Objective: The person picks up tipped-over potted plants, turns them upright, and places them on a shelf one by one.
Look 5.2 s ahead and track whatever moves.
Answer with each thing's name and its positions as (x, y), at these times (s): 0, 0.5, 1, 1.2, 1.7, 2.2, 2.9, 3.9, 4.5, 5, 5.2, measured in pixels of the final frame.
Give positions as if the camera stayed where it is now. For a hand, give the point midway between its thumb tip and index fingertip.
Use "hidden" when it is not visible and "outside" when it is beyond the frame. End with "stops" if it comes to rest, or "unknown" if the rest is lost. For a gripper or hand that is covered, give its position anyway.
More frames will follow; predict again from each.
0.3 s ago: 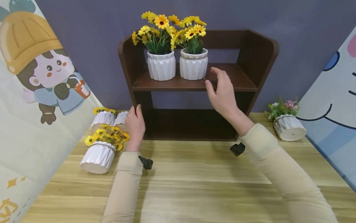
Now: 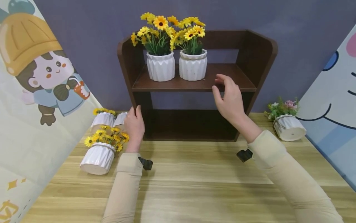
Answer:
right hand: (217, 80) (236, 86) (254, 97) (260, 100) (271, 107) (278, 112) (281, 116) (282, 120) (285, 127) stops

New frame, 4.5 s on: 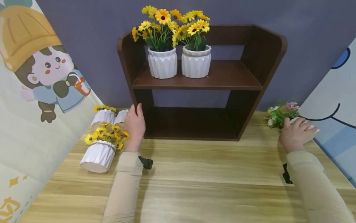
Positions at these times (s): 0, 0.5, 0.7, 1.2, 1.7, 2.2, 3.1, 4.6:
white pot of mixed colorful flowers: (294, 123) (291, 124) (290, 124) (290, 126) (289, 126) (288, 125) (283, 121) (286, 124)

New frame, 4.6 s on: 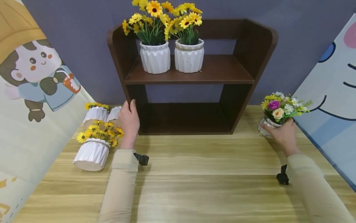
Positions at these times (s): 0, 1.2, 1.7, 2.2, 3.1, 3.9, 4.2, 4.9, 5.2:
white pot of mixed colorful flowers: (277, 117) (278, 114) (276, 108) (277, 103) (286, 85) (260, 62) (250, 53) (230, 43) (229, 43)
right hand: (281, 121) (284, 117) (281, 110) (279, 109) (288, 91) (263, 69) (253, 60) (234, 46) (232, 44)

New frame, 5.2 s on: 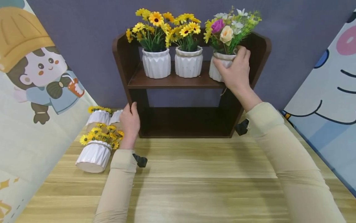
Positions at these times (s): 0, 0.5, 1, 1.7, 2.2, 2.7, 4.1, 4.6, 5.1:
left hand: (135, 106) (135, 106) (134, 107) (134, 106) (131, 114) (113, 123) (102, 147) (102, 151) (101, 151)
right hand: (229, 51) (231, 49) (251, 66) (250, 96) (244, 102) stops

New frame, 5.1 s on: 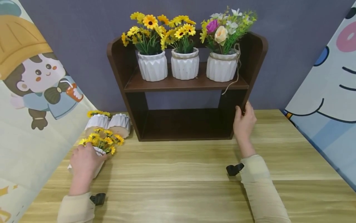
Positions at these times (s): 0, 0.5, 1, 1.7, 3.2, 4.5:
white pot of yellow daisies with twine: (96, 153) (102, 147) (104, 145) (101, 142) (104, 143) (118, 140)
left hand: (99, 155) (100, 149) (100, 143) (97, 142) (107, 143) (122, 140)
right hand: (243, 103) (243, 103) (243, 103) (243, 103) (246, 94) (247, 95)

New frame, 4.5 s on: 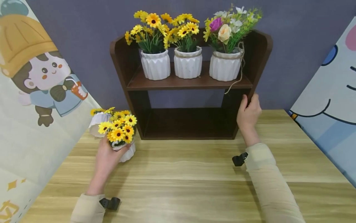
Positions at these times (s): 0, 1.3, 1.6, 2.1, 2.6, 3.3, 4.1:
white pot of yellow daisies with twine: (120, 138) (170, 130) (176, 126) (185, 122) (193, 117) (204, 115) (211, 112)
left hand: (124, 139) (168, 132) (174, 127) (185, 122) (191, 118) (202, 115) (209, 111)

